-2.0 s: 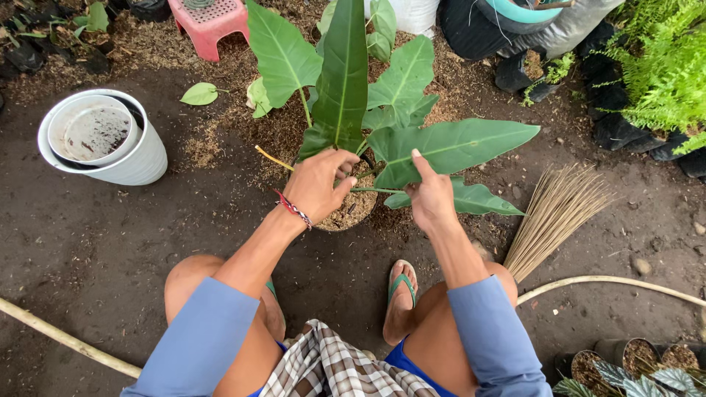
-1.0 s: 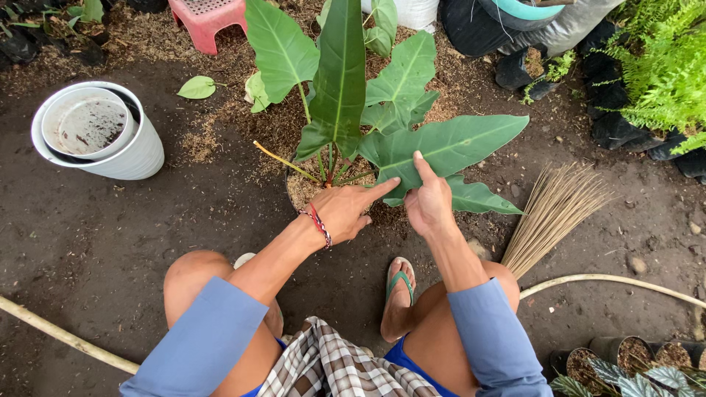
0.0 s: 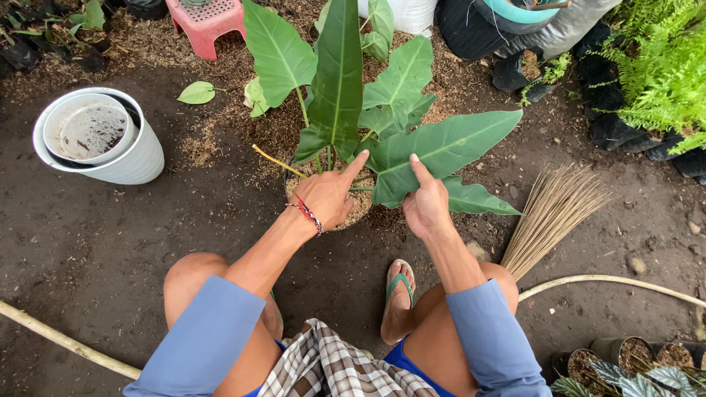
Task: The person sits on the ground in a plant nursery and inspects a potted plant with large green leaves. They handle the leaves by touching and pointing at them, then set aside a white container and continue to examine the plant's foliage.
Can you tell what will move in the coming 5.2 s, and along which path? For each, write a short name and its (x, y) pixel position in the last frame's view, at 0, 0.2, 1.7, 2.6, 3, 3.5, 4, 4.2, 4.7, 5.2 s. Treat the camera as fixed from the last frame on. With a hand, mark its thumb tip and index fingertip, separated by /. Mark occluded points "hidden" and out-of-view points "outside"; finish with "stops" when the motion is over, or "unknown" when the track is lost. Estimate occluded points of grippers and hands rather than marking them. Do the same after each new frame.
left hand: (350, 204)/(363, 148) (360, 210)/(378, 157) (367, 202)/(362, 195) (358, 176)/(348, 173) (310, 135)/(309, 128) (319, 122)/(288, 80) (356, 135)/(352, 121) (362, 137)/(358, 122) (359, 140)/(358, 128) (355, 144)/(358, 133)
right hand: (417, 158)/(406, 154) (415, 158)/(404, 154) (412, 159)/(405, 152) (413, 159)/(407, 152) (422, 154)/(413, 149) (510, 149)/(557, 127) (375, 161)/(377, 138) (372, 173)/(372, 132) (368, 186)/(371, 129) (366, 189)/(367, 129)

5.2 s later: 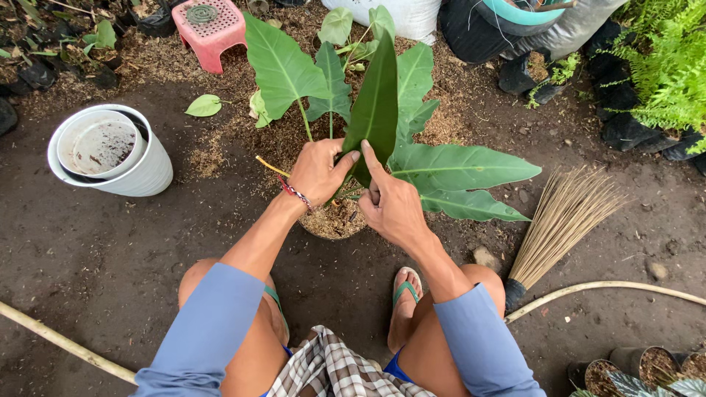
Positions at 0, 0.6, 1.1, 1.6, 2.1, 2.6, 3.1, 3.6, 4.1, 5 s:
left hand: (356, 155)/(359, 144) (350, 153)/(362, 135) (348, 152)/(360, 134) (346, 148)/(356, 131) (347, 149)/(357, 133) (345, 146)/(356, 129) (343, 153)/(352, 143) (343, 156)/(342, 156) (340, 156)/(352, 146) (335, 156)/(345, 148)
right hand: (368, 198)/(367, 140) (367, 197)/(361, 141) (367, 196)/(359, 140) (375, 189)/(385, 130) (376, 187)/(387, 128) (366, 204)/(355, 154) (366, 200)/(360, 149) (365, 203)/(361, 144) (361, 206)/(349, 151) (358, 210)/(353, 157)

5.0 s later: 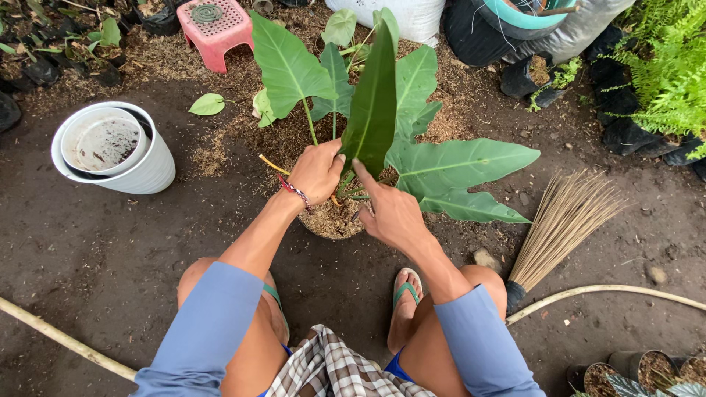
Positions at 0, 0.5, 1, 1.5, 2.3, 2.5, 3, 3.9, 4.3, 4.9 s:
left hand: (340, 156)/(351, 149) (348, 160)/(358, 148) (358, 156)/(366, 134) (359, 148)/(365, 136) (382, 168)/(381, 157) (384, 167)/(383, 159) (387, 179)/(378, 180) stops
right hand: (362, 211)/(359, 157) (369, 199)/(369, 142) (373, 193)/(377, 135) (380, 183)/(397, 130) (406, 157)/(402, 161) (419, 152)/(404, 160) (410, 156)/(399, 161) (393, 167)/(393, 159) (411, 155)/(400, 166) (435, 148)/(414, 162)

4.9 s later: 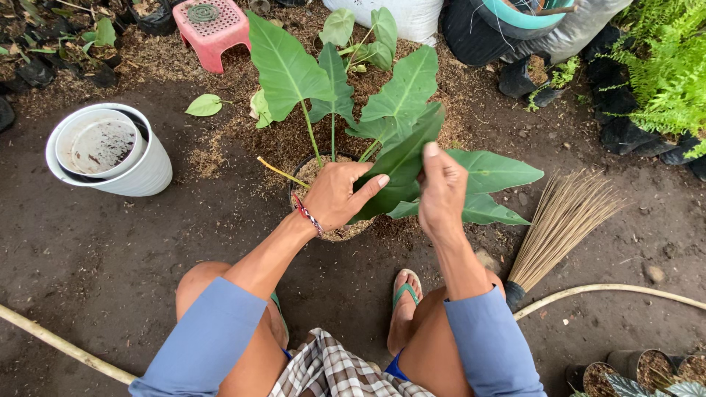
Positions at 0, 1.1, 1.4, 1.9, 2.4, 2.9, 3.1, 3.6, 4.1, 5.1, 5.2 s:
left hand: (386, 179)/(378, 179) (335, 132)/(330, 132) (239, 88)/(246, 91) (294, 181)/(292, 176) (315, 202)/(318, 189) (315, 204)/(314, 208) (315, 204)/(316, 209) (317, 201)/(314, 195) (346, 210)/(331, 207) (309, 184)/(307, 183) (313, 191)/(311, 188)
right hand: (433, 148)/(412, 162) (452, 147)/(452, 145) (378, 206)/(377, 203) (364, 265)/(350, 239) (363, 271)/(351, 244) (363, 267)/(352, 240) (363, 267)/(352, 241) (363, 267)/(353, 239) (366, 267)/(354, 240) (361, 263)/(354, 237) (357, 264)/(352, 242)

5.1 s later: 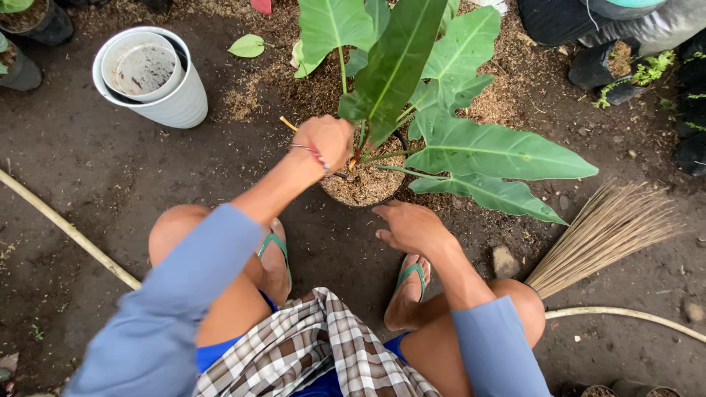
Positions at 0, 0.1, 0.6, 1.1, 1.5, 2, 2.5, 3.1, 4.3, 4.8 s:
potted plant with large green leaves: (373, 133) (373, 133) (373, 133) (386, 138) stops
left hand: (342, 146)/(339, 144) (345, 153)/(343, 150) (314, 142)/(308, 128) (313, 145)/(303, 126) (312, 149)/(303, 126) (309, 152)/(300, 138) (309, 159)/(302, 142) (332, 183)/(331, 164) (360, 197)/(348, 186) (353, 197)/(363, 164)
right hand: (379, 236)/(377, 209) (376, 236)/(374, 213) (362, 211)/(369, 215) (370, 206)/(371, 203) (402, 205)/(400, 202) (396, 212)/(395, 223) (428, 220)/(428, 216) (396, 236)/(395, 204) (383, 248)/(383, 218) (397, 240)/(399, 210)

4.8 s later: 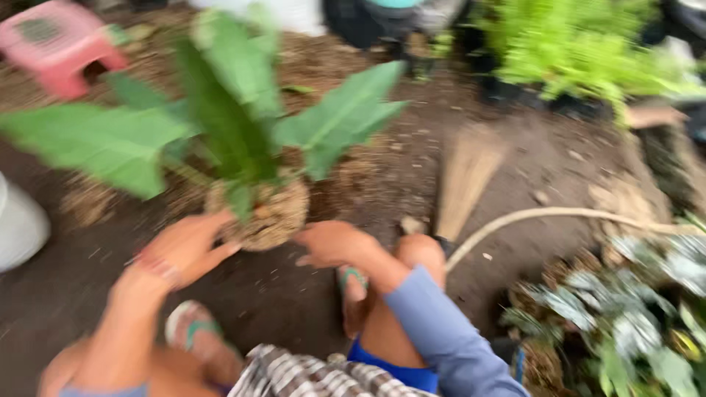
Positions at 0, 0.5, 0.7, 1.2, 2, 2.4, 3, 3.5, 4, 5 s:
potted plant with large green leaves: (248, 176) (248, 176) (248, 176) (248, 176) (248, 176) (248, 176) (251, 175) (249, 180) (245, 185) (220, 169)
left hand: (234, 249)/(231, 213) (228, 251)/(223, 217) (228, 250)/(225, 217) (224, 255)/(223, 218) (244, 249)/(240, 220) (229, 182)/(199, 153) (296, 225)/(294, 208) (258, 214)/(265, 197) (170, 165)/(171, 183) (285, 201)/(276, 159)
right hand: (300, 266)/(292, 237) (298, 260)/(287, 229) (301, 260)/(289, 231) (299, 259)/(287, 232) (304, 260)/(293, 233) (292, 206)/(290, 200) (299, 192)/(299, 177) (285, 219)/(283, 198) (339, 149)/(338, 135) (249, 107)/(254, 95)

